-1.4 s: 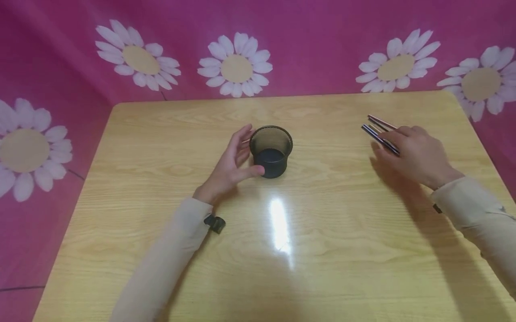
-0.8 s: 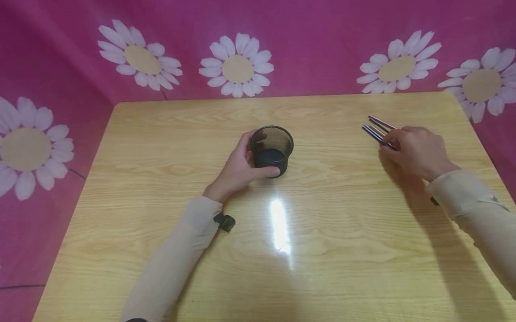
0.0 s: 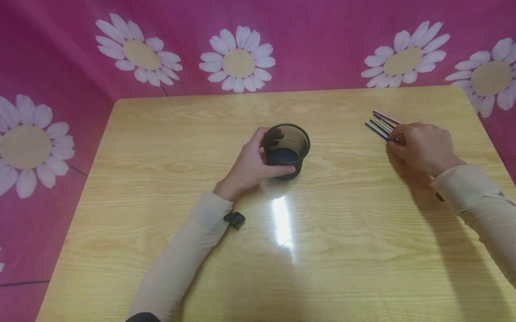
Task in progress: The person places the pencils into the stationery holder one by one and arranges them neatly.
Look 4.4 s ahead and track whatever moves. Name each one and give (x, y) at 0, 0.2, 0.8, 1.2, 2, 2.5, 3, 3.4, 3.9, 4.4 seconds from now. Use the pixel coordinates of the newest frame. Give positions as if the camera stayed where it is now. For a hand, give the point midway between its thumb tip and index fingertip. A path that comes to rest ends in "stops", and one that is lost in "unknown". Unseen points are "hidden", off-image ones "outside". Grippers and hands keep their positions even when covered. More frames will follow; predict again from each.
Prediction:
dark blue pencil: (393, 145) (393, 145) (393, 145) (390, 146) (372, 132) (354, 124) (338, 112) (321, 103) (301, 112) (293, 127)
left hand: (289, 150) (293, 155) (293, 160) stops
right hand: (388, 143) (388, 143) (388, 143) (387, 144) (368, 129) (354, 121) (341, 112) (324, 105) (306, 114) (298, 126)

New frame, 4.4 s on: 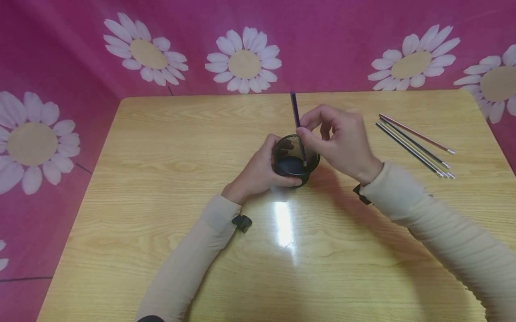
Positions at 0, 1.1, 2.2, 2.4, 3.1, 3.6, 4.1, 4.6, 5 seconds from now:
dark blue pencil: (299, 130) (290, 144) (281, 145) stops
right hand: (303, 128) (293, 143) (285, 145) (285, 145) (297, 130) (318, 126) (341, 125) (364, 128) (380, 131)

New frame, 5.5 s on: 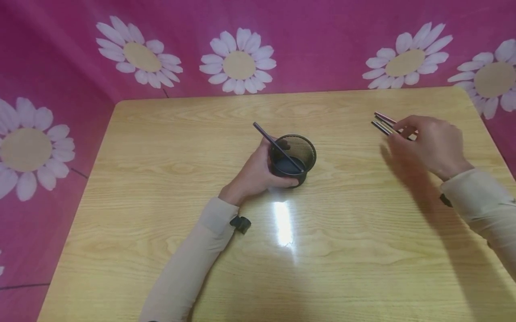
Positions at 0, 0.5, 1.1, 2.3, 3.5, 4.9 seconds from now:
dark blue pencil: (400, 144) (400, 144) (400, 144) (398, 142) (368, 137) (318, 123)
right hand: (390, 133) (393, 139) (396, 143) (396, 142) (369, 135) (327, 122)

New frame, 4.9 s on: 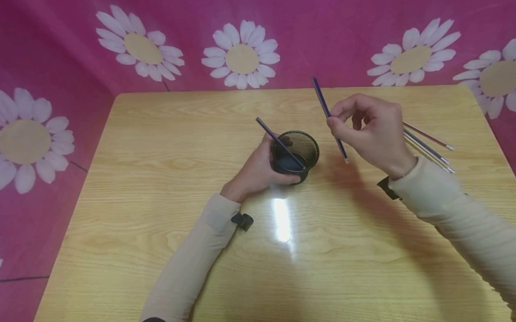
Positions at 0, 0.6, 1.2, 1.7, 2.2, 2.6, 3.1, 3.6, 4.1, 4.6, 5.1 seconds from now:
dark blue pencil: (331, 120) (313, 107) (298, 117) (290, 135) (282, 144) (279, 146) stops
right hand: (332, 119) (317, 110) (303, 119) (295, 135) (289, 146) (284, 148) (283, 149) (285, 145) (306, 132) (324, 127) (352, 127)

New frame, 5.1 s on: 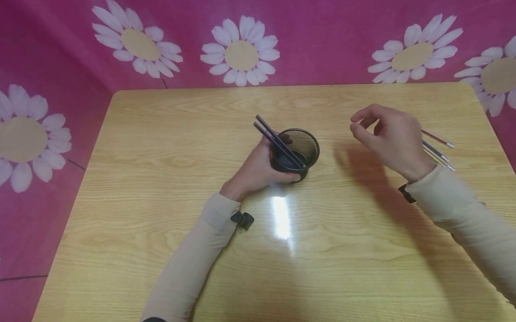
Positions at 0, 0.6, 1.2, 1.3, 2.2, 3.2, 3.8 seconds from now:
yellow pencil: (415, 142) (415, 142) (415, 142) (415, 142) (411, 139) (408, 137) (380, 132)
right hand: (353, 125) (378, 132) (395, 133) (397, 133) (406, 138) (399, 133) (374, 128)

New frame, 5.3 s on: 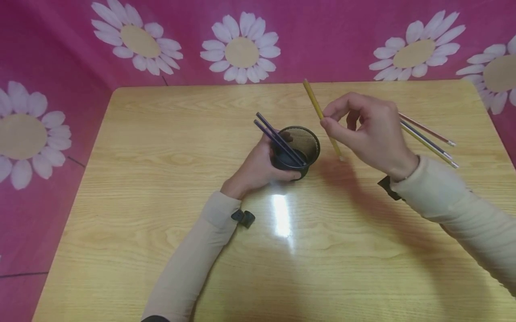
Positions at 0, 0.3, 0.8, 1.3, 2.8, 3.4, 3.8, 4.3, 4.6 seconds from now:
yellow pencil: (323, 120) (316, 115) (306, 109) (299, 107) (284, 134) stops
right hand: (326, 119) (319, 117) (310, 111) (304, 110) (287, 134) (294, 125) (322, 113) (354, 115) (372, 118)

